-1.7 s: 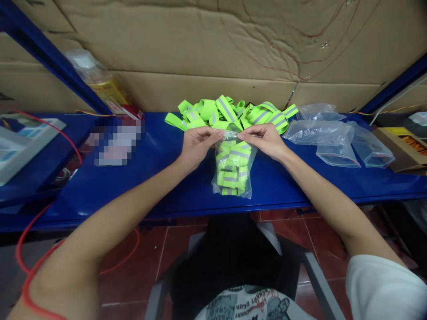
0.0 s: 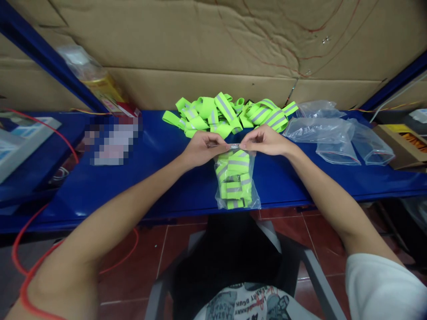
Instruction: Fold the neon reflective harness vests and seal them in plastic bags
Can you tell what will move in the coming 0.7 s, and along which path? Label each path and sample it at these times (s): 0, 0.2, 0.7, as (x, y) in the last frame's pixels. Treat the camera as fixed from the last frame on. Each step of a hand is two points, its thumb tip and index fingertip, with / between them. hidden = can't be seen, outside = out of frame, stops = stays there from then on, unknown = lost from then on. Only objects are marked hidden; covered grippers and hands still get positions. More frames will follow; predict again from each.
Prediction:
clear plastic bag containing folded neon vest: (236, 178) (236, 181) (236, 188)
left hand: (235, 149)/(227, 152) (234, 153)/(229, 156) (234, 158)/(222, 164)

